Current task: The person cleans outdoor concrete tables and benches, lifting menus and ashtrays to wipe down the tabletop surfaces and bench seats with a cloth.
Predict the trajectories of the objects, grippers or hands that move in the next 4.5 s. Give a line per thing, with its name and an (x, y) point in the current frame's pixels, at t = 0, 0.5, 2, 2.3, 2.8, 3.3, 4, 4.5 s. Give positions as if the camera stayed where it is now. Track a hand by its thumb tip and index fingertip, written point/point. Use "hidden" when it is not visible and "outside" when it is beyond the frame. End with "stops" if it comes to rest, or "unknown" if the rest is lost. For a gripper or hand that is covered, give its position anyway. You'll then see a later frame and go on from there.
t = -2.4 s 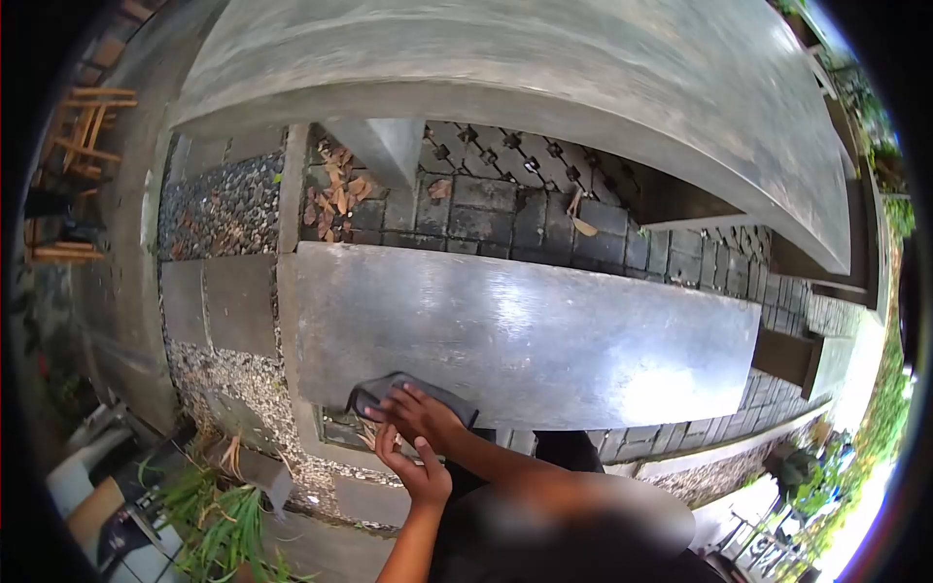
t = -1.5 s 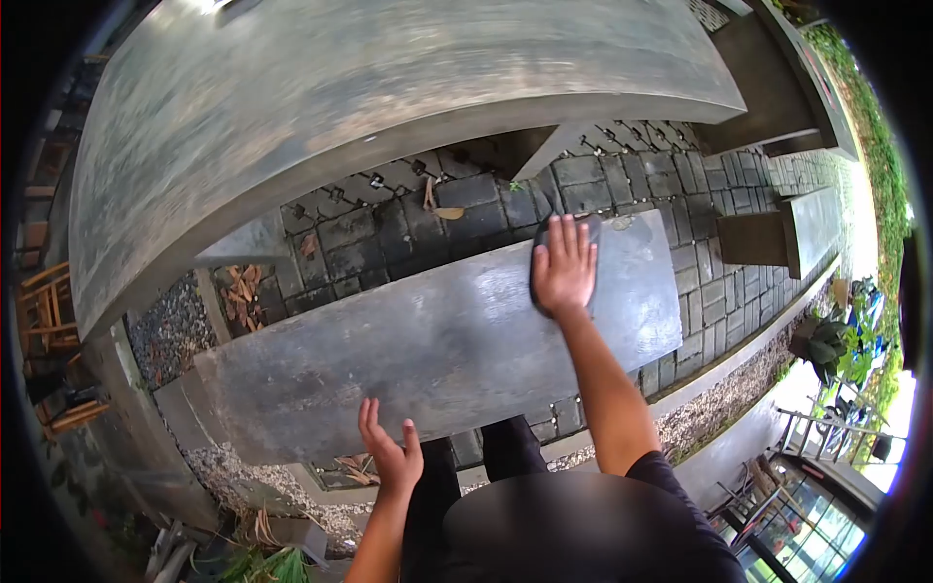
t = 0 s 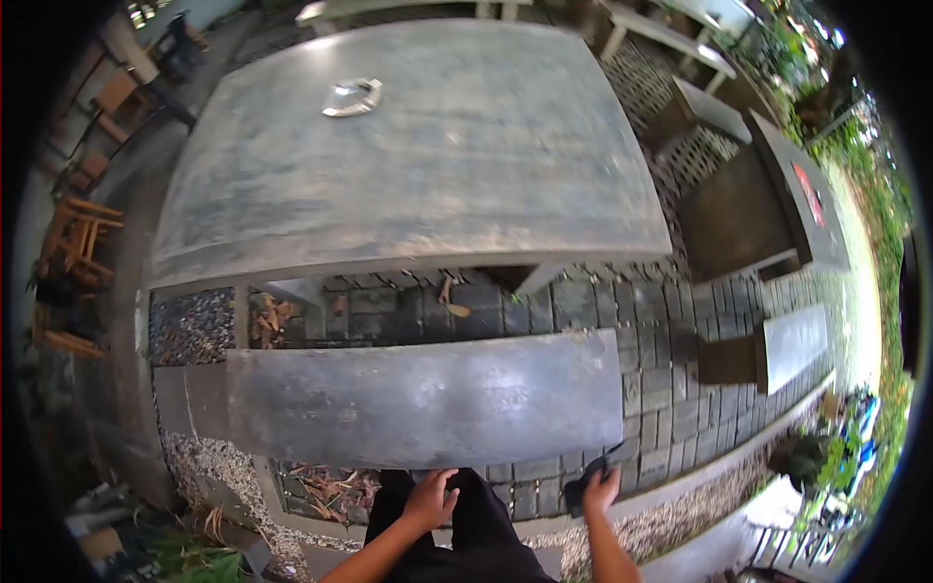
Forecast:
gray cloth with black trim: (586, 485) (371, 519) (124, 451) (99, 397) (77, 323) (107, 222) (173, 97) (228, 34)
left hand: (458, 492)/(454, 472) (368, 527)/(360, 514) (135, 478)/(133, 476) (115, 426)/(111, 420) (79, 327)/(78, 321) (101, 224)/(106, 219) (169, 97)/(171, 95) (220, 39)/(223, 36)
right hand: (598, 471)/(610, 466) (396, 515)/(374, 503) (114, 421)/(115, 418) (87, 389)/(87, 385) (77, 326)/(77, 316) (111, 218)/(115, 213) (179, 94)/(184, 87) (228, 37)/(232, 35)

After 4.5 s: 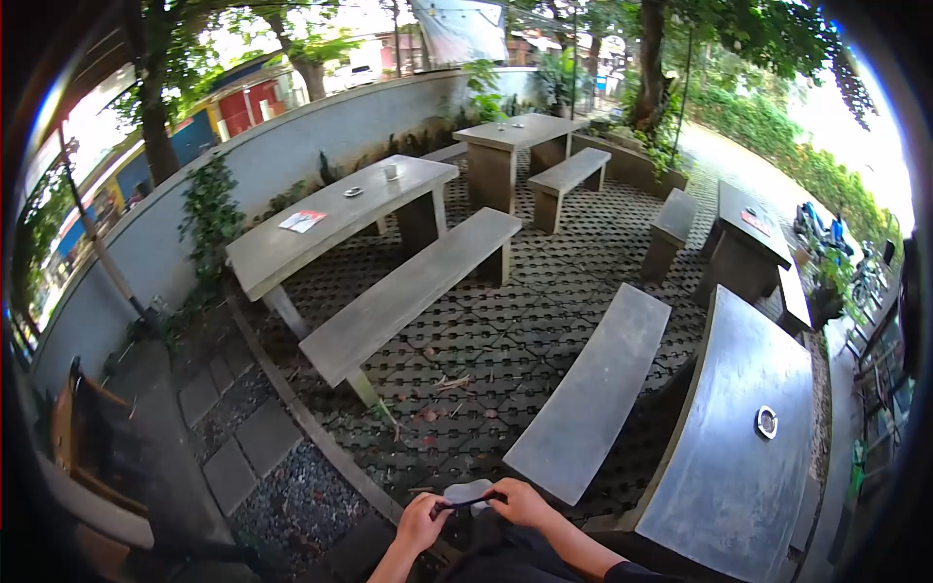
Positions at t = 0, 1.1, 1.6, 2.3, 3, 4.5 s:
gray cloth with black trim: (466, 497) (497, 321) (577, 337) (595, 403) (641, 306) (645, 354)
left hand: (452, 512)/(448, 504) (486, 313)/(490, 312) (576, 324)/(581, 326) (596, 346)/(619, 347) (588, 332)/(599, 332) (604, 327)/(615, 304)
right hand: (490, 502)/(486, 494) (509, 323)/(511, 320) (579, 346)/(583, 350) (580, 390)/(588, 406) (641, 293)/(652, 298) (646, 348)/(659, 359)

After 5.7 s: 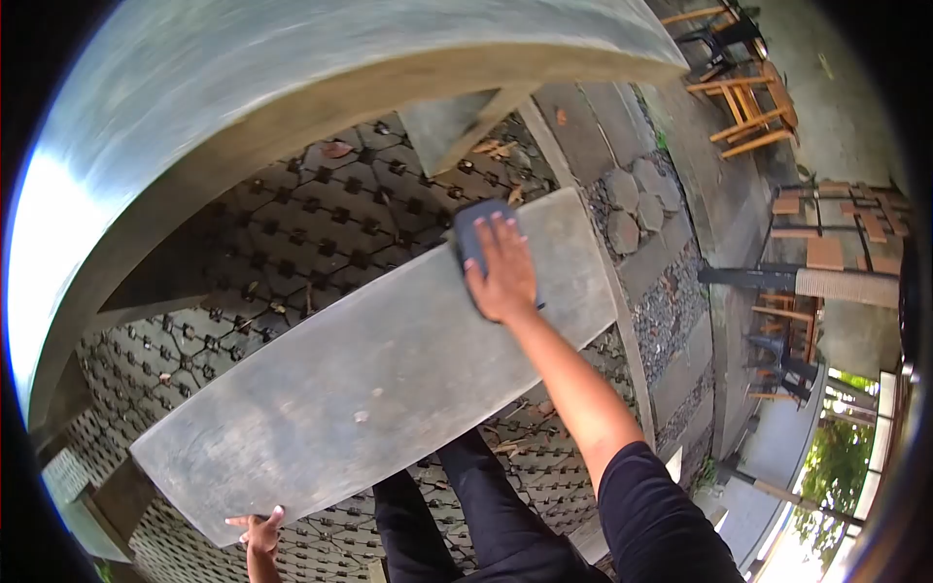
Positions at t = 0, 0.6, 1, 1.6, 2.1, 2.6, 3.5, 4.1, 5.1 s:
gray cloth with black trim: (491, 255) (529, 324) (235, 437) (229, 525) (439, 413) (592, 273) (252, 388) (152, 459) (493, 252)
left hand: (274, 506)/(226, 523) (285, 506)/(240, 521) (293, 499)/(237, 519) (301, 541)/(299, 538) (368, 486)/(353, 484) (455, 414)/(434, 413) (225, 500)/(227, 507) (223, 498)/(223, 503) (216, 491)/(215, 497)
right hand: (471, 263)/(484, 220) (510, 331)/(535, 298) (234, 453)/(212, 416) (246, 544)/(218, 543) (429, 447)/(411, 414) (579, 281)/(604, 251) (236, 399)/(223, 360) (142, 468)/(133, 450) (466, 240)/(478, 222)

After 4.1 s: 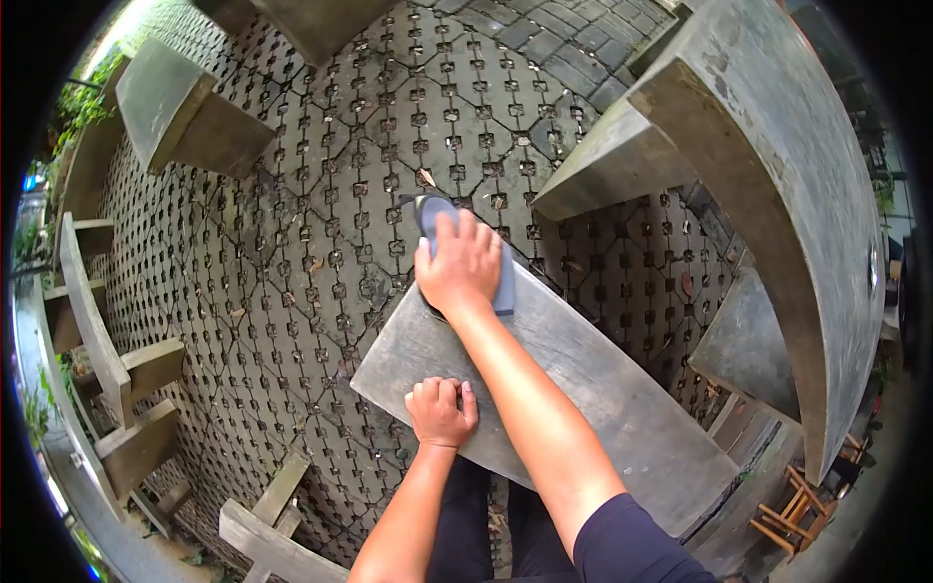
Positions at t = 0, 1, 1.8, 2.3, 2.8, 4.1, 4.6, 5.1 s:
gray cloth with black trim: (464, 265) (709, 462) (703, 466) (566, 331) (399, 368) (699, 507) (698, 472) (487, 325)
left hand: (464, 385)/(456, 387) (454, 365)/(432, 359) (528, 440)/(505, 427) (491, 417)/(389, 413) (486, 407)/(432, 406) (440, 381)/(408, 382) (459, 402)/(436, 394) (486, 441)/(421, 408)
right hand: (428, 242)/(448, 220) (715, 447)/(719, 444) (693, 461)/(716, 457) (544, 318)/(573, 298) (355, 380)/(363, 359) (698, 502)/(706, 507) (691, 468)/(710, 470) (455, 338)/(485, 295)

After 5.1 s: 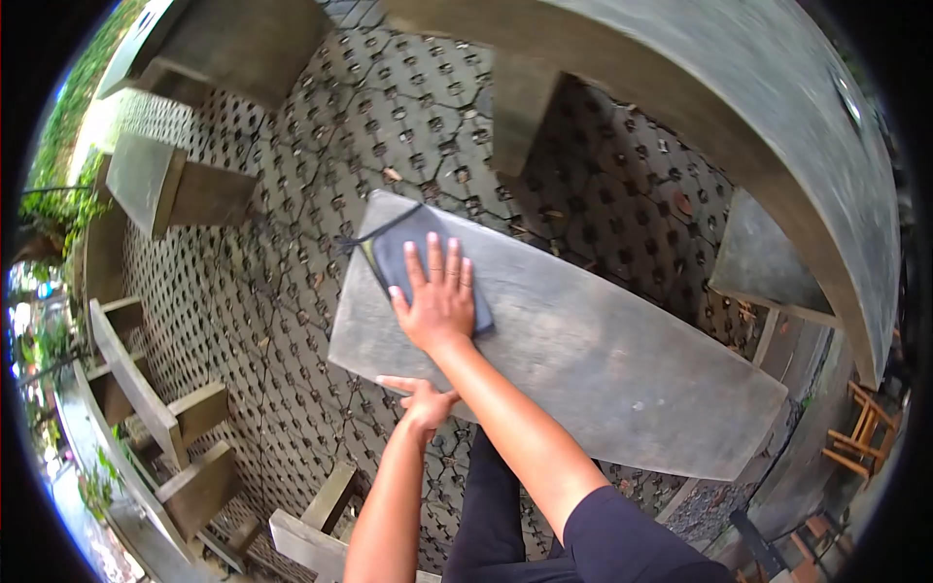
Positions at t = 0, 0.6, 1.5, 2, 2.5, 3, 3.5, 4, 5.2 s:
gray cloth with black trim: (424, 274) (588, 352) (660, 431) (422, 374) (392, 448) (565, 513) (682, 579) (673, 582) outside
left hand: (468, 394)/(407, 375) (460, 383)/(397, 372) (455, 379)/(408, 366) (407, 405)/(380, 390) (411, 461)/(410, 479) (569, 510)/(557, 490) outside/(679, 577) outside outside/(326, 581)
right hand: (397, 293)/(414, 246) (562, 373)/(588, 330) (638, 438)/(673, 422) (412, 398)/(395, 368) (402, 448)/(394, 439) (565, 544)/(563, 513) outside/(702, 569) (694, 580)/(699, 572) outside/(305, 578)

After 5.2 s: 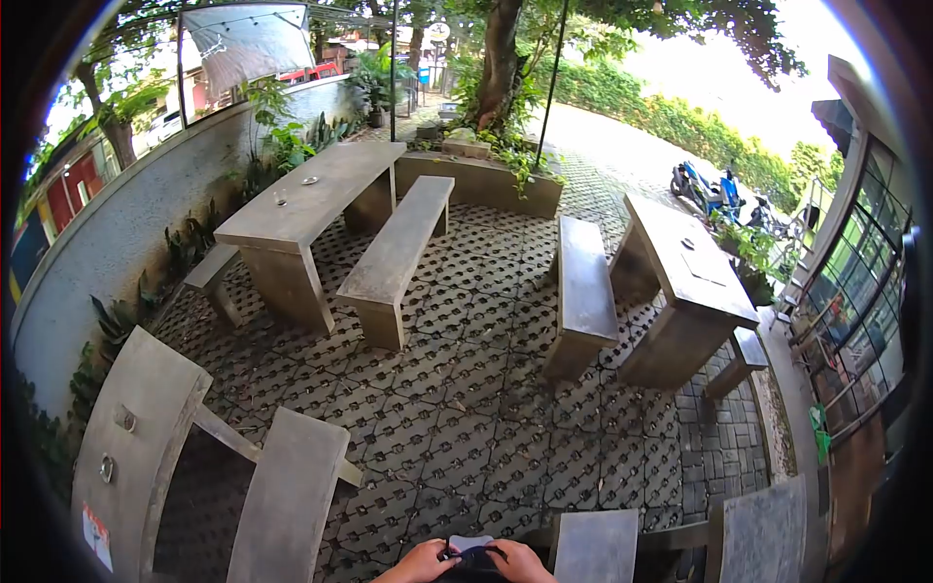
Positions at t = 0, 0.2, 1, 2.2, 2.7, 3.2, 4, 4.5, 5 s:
gray cloth with black trim: (471, 549) (472, 524) (489, 349) (464, 219) (449, 197) (468, 179) (473, 152) (446, 138) (410, 136)
left hand: (458, 560)/(455, 551) (462, 529)/(457, 520) (481, 355)/(475, 354) (459, 222)/(454, 226) (444, 198)/(442, 201) (463, 179)/(462, 180) (470, 155)/(468, 157) (446, 139)/(444, 141) (412, 136)/(409, 139)
right hand: (489, 553)/(488, 545) (489, 519)/(487, 512) (501, 340)/(497, 339) (470, 214)/(467, 215) (455, 192)/(454, 193) (474, 177)/(474, 178) (476, 148)/(474, 148) (451, 136)/(448, 136) (410, 134)/(407, 134)

